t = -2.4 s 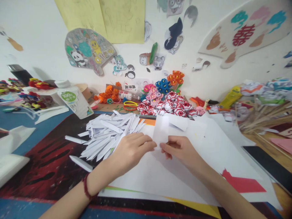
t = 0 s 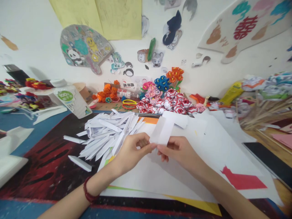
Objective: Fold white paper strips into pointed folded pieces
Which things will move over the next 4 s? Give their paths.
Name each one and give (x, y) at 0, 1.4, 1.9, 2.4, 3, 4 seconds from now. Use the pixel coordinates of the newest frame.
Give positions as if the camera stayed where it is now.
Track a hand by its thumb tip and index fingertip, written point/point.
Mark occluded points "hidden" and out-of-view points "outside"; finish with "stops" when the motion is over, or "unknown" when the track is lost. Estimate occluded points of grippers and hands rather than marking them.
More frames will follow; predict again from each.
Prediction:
white paper strip: (162, 131) (166, 135) (168, 134) (166, 135) (162, 142) (156, 160)
left hand: (156, 144)/(150, 149) (160, 148)/(156, 156) (159, 150)/(155, 156) (156, 143)/(153, 150) (156, 146)/(153, 152) (148, 144)/(148, 146)
right hand: (158, 146)/(158, 150) (159, 147)/(160, 151) (160, 144)/(163, 149) (159, 147)/(161, 151) (159, 141)/(160, 148) (154, 153)/(158, 161)

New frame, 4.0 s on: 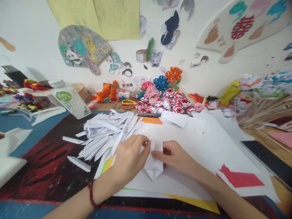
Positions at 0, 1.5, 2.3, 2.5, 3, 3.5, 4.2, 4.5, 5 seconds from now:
white paper strip: (155, 159) (157, 159) (158, 161) (158, 161) (159, 163) (160, 165) (166, 156) (165, 159) (164, 164)
left hand: (147, 143)/(147, 145) (153, 144)/(152, 148) (153, 146)/(151, 150) (154, 147)/(151, 150) (156, 145)/(153, 149) (153, 144)/(152, 150) (157, 147)/(151, 155) (154, 142)/(150, 152) (156, 144)/(152, 154)
right hand: (152, 153)/(157, 160) (154, 152)/(161, 161) (155, 153)/(162, 162) (154, 150)/(163, 162) (155, 152)/(165, 162) (155, 154)/(170, 160) (160, 143)/(168, 154) (157, 147)/(163, 158) (156, 153)/(162, 164)

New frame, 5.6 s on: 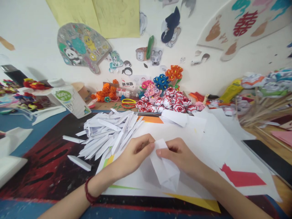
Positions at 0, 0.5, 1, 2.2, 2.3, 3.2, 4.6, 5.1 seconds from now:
white paper strip: (164, 164) (165, 158) (166, 159) (154, 131) (154, 131) (154, 132) (158, 133) (160, 133)
left hand: (156, 143)/(154, 152) (155, 144)/(153, 153) (156, 142)/(154, 145) (159, 145)/(155, 153) (158, 146)/(154, 152) (152, 142)/(151, 140) (157, 147)/(151, 149) (156, 144)/(152, 148)
right hand: (156, 154)/(161, 163) (159, 146)/(163, 158) (159, 146)/(165, 156) (157, 139)/(160, 149) (157, 139)/(161, 149) (156, 141)/(160, 149) (157, 144)/(158, 150) (156, 143)/(159, 150)

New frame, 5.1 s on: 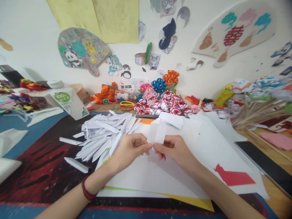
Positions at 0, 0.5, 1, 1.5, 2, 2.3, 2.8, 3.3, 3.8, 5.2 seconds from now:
left hand: (153, 145)/(149, 149) (154, 146)/(149, 151) (153, 146)/(150, 148) (154, 147)/(150, 150) (153, 147)/(150, 151) (153, 144)/(150, 149) (154, 146)/(150, 150) (156, 147)/(151, 148) (152, 141)/(149, 152) (156, 146)/(152, 155)
right hand: (154, 144)/(156, 151) (154, 147)/(156, 152) (154, 147)/(156, 153) (153, 150)/(157, 154) (153, 150)/(157, 155) (154, 149)/(157, 154) (153, 148)/(156, 153) (155, 147)/(157, 153) (155, 147)/(158, 153) (154, 144)/(158, 151)

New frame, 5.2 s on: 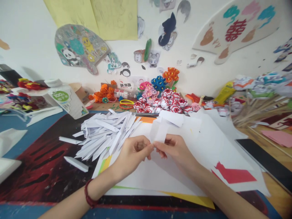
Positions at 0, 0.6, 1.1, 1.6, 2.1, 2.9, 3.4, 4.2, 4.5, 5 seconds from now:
white paper strip: (158, 133) (159, 134) (156, 136) (155, 141) (155, 138) (152, 133) (149, 133) (149, 139) (151, 138) (151, 142)
left hand: (156, 145)/(152, 154) (151, 141)/(148, 149) (153, 149)/(148, 153) (150, 152)/(145, 156) (150, 147)/(147, 152) (150, 142)/(146, 147) (146, 142)/(141, 146) (142, 138)/(141, 140) (144, 141)/(145, 140) (143, 140)/(147, 139)
right hand: (154, 142)/(158, 149) (153, 145)/(159, 152) (153, 149)/(155, 152) (155, 154)/(155, 156) (155, 152)/(157, 153) (152, 148)/(156, 153) (157, 135)/(157, 140) (158, 145)/(160, 148) (159, 142)/(158, 141) (159, 140)/(155, 139)

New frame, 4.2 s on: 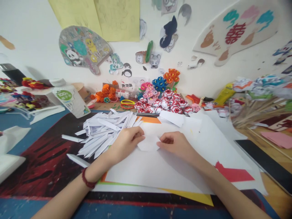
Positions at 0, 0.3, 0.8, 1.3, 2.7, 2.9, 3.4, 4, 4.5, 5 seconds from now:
white paper strip: (150, 138) (152, 137) (151, 141) (152, 143) (152, 146) (151, 146) (152, 146) (153, 147) (153, 147) (152, 141)
left hand: (143, 137)/(142, 139) (144, 140)/(146, 139) (144, 139)/(147, 138) (146, 144)/(147, 143) (146, 145)/(145, 146) (146, 146)/(145, 147) (145, 148)/(145, 151) (143, 148)/(144, 152) (141, 148)/(144, 150) (149, 142)/(148, 141)
right hand: (158, 144)/(161, 147) (159, 141)/(159, 140) (159, 139)/(155, 138) (158, 141)/(154, 140) (159, 142)/(157, 143) (158, 143)/(159, 147) (157, 144)/(161, 151) (160, 146)/(160, 151) (162, 145)/(159, 147) (157, 142)/(158, 145)

